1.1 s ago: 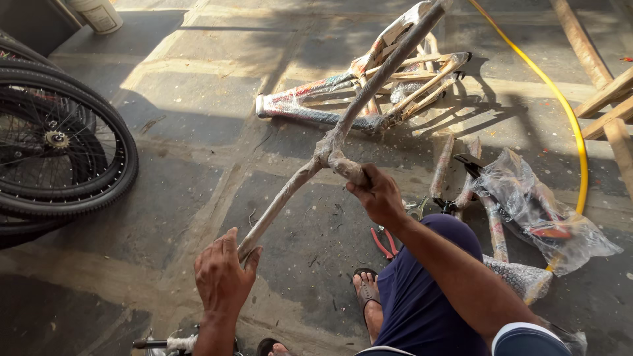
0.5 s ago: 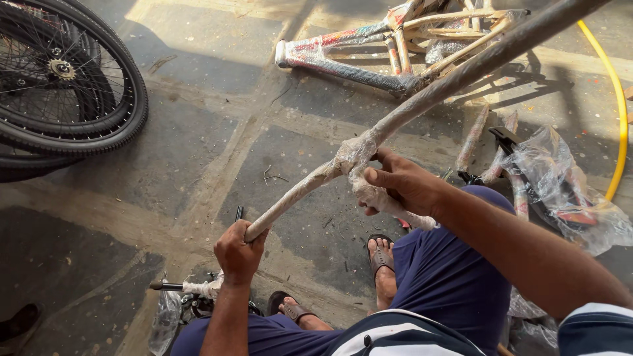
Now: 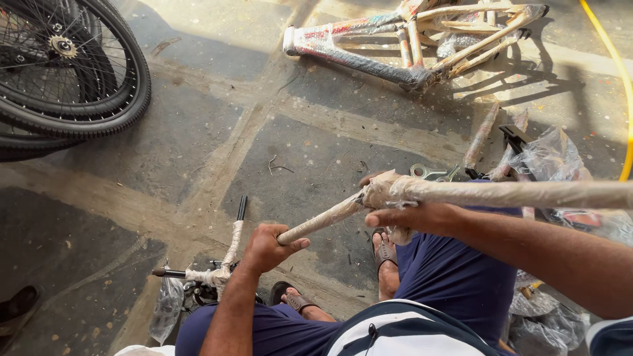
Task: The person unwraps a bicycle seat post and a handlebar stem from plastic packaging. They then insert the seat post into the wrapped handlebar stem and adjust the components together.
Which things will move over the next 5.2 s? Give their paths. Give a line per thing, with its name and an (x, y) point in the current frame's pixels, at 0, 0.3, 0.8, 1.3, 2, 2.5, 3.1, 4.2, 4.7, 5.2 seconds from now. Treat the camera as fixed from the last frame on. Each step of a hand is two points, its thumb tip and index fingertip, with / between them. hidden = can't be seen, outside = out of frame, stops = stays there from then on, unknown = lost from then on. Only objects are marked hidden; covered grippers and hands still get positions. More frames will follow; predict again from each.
plastic-wrapped handlebar with stem: (384, 191) (390, 212) (424, 229) (398, 215) (353, 227) (345, 228) (325, 227) (386, 159) (375, 148) (366, 139)
left hand: (308, 243)/(293, 246) (327, 266)/(314, 263) (342, 264)/(335, 263) (326, 225)/(306, 244) (309, 220)/(289, 244) (321, 232)/(303, 243) (317, 227)/(300, 234) (246, 226)/(254, 230) outside/(85, 341) outside
right hand: (373, 224)/(368, 184) (370, 242)/(364, 208) (395, 257)/(401, 229) (383, 239)/(392, 219) (331, 242)/(328, 216) (316, 251)/(322, 232) (303, 243)/(316, 222) (375, 162)/(370, 161) unknown

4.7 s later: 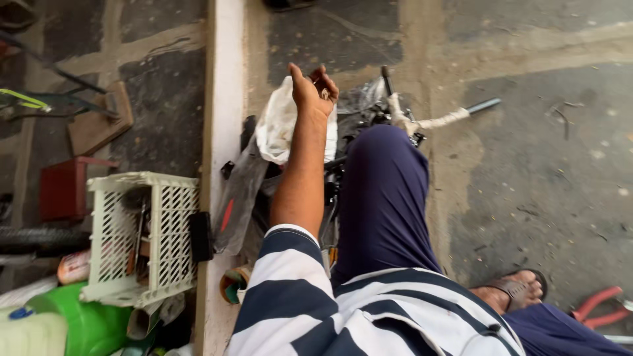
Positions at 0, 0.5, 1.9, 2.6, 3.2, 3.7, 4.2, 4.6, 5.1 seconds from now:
left hand: (288, 62)/(323, 68) (304, 73)/(298, 79) (576, 201)/(565, 208) unknown

